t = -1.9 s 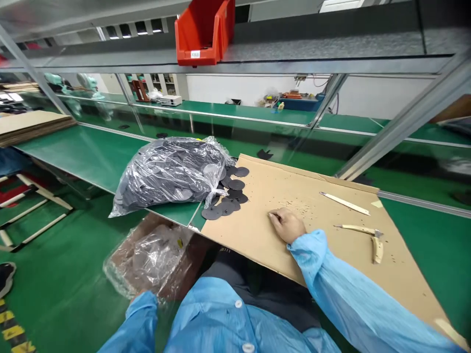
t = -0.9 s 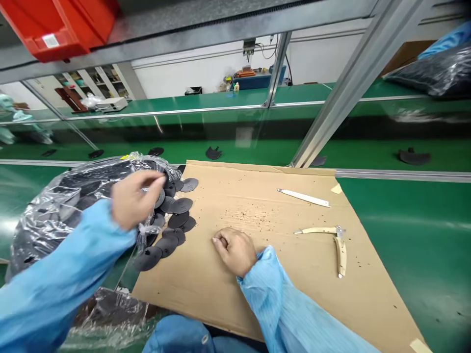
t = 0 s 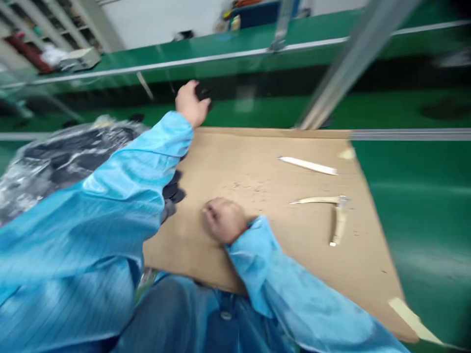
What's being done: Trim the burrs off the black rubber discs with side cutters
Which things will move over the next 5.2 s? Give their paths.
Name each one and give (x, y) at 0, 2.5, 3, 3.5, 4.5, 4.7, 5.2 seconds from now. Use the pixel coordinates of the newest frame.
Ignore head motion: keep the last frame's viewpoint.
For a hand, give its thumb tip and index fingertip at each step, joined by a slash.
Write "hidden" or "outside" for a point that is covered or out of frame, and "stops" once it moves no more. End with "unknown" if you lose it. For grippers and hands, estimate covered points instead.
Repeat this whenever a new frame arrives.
cream-handled side cutters: (336, 208) hidden hidden (311, 199) (266, 171) (258, 172) (242, 182)
curved black part with stem: (202, 92) hidden hidden (124, 259) (207, 168) (210, 170) (212, 175)

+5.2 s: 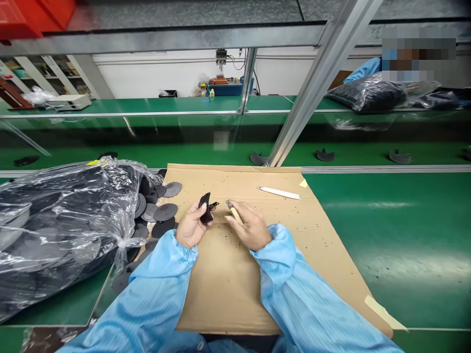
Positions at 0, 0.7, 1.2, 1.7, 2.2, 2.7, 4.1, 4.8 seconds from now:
cream-handled side cutters: (235, 212) (247, 204) (247, 203) (226, 217) (225, 216) (228, 218) (220, 224) (219, 227)
curved black part with stem: (207, 208) (225, 233) (207, 211) (205, 209) (205, 210) (205, 207) (202, 215) (207, 218)
left hand: (208, 204)/(208, 199) (226, 231)/(229, 224) (209, 205)/(208, 199) (207, 203)/(206, 198) (206, 202)/(205, 198) (204, 200)/(202, 197) (205, 202)/(208, 204) (211, 207)/(211, 207)
right hand: (230, 215)/(228, 202) (231, 207)/(243, 204) (242, 206)/(242, 190) (223, 221)/(223, 209) (227, 218)/(223, 210) (223, 222)/(220, 218) (217, 228)/(215, 217) (224, 232)/(217, 226)

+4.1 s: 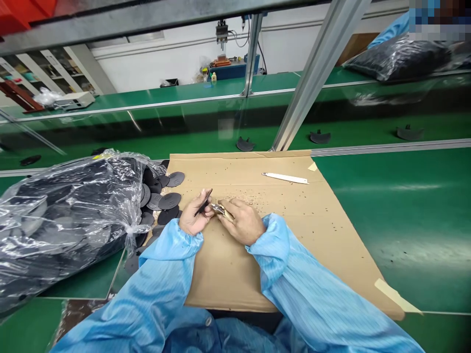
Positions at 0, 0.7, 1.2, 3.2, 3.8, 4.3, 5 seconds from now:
cream-handled side cutters: (222, 211) (222, 214) (240, 198) hidden hidden hidden (245, 193)
curved black part with stem: (204, 202) (208, 205) (203, 197) hidden hidden hidden (218, 203)
black rubber disc: (175, 178) (175, 178) (175, 178) (175, 178) (175, 178) (175, 178) (222, 195)
right hand: (220, 215)/(217, 204) (226, 218)/(220, 213) (237, 193)/(228, 197) unknown

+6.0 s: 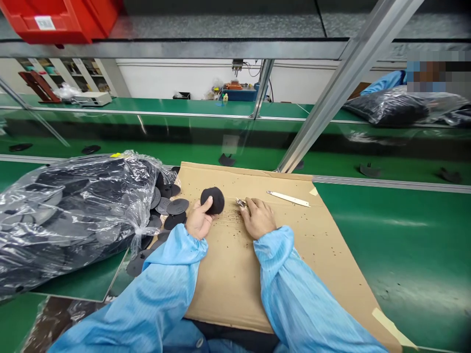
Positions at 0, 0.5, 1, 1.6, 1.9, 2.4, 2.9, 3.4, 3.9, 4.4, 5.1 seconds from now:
cream-handled side cutters: (243, 205) (240, 206) (241, 206) (248, 198) (228, 214) (227, 214) (237, 211) (225, 218) (221, 224) (220, 225) (237, 210)
curved black part with stem: (213, 203) (193, 154) (168, 155) stops
curved black part with stem: (227, 161) (227, 161) (229, 159) (212, 199) (205, 207) (206, 208) (205, 200) (206, 208) (209, 213) (210, 215) (210, 202)
black rubber disc: (213, 200) (191, 152) (168, 153) stops
left hand: (214, 198)/(211, 196) (193, 157)/(191, 151) (231, 162)/(223, 154) (215, 192)/(212, 189) (208, 202)/(205, 197) (209, 203)/(207, 198) (207, 200)/(201, 191) (206, 199)/(208, 197) (212, 203)/(215, 199) (214, 205)/(218, 202) (212, 201)/(207, 195)
right hand: (242, 209)/(245, 202) (240, 209)/(244, 202) (241, 209)/(245, 201) (245, 204)/(247, 192) (223, 220)/(225, 203) (225, 218)/(224, 205) (230, 214)/(230, 204) (221, 223)/(220, 211) (218, 229)/(215, 216) (219, 230)/(215, 220) (231, 213)/(237, 201)

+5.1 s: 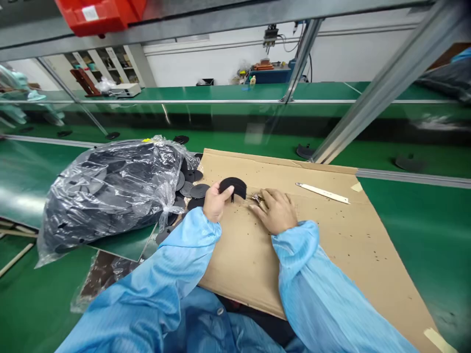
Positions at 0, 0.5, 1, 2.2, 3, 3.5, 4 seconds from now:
cream-handled side cutters: (259, 200) (274, 198) stops
curved black part with stem: (233, 188) hidden hidden (236, 197) (235, 198) (238, 198) (234, 192)
black rubber disc: (199, 190) (193, 190) (215, 173) (246, 198) (237, 193) (240, 194) (234, 190)
right hand: (253, 201)/(260, 190) (200, 193)/(196, 190) (210, 174)/(211, 172) (244, 198)/(248, 208) (241, 206)/(241, 195) (246, 203)/(238, 199) (250, 198)/(248, 188)

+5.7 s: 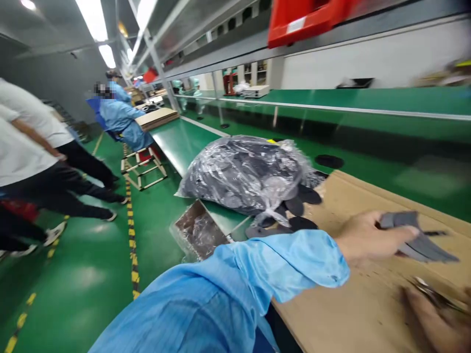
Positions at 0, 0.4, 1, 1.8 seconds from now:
cream-handled side cutters: hidden (468, 293) (436, 288) (424, 285)
curved black part with stem: hidden (380, 234) (412, 247) (417, 251)

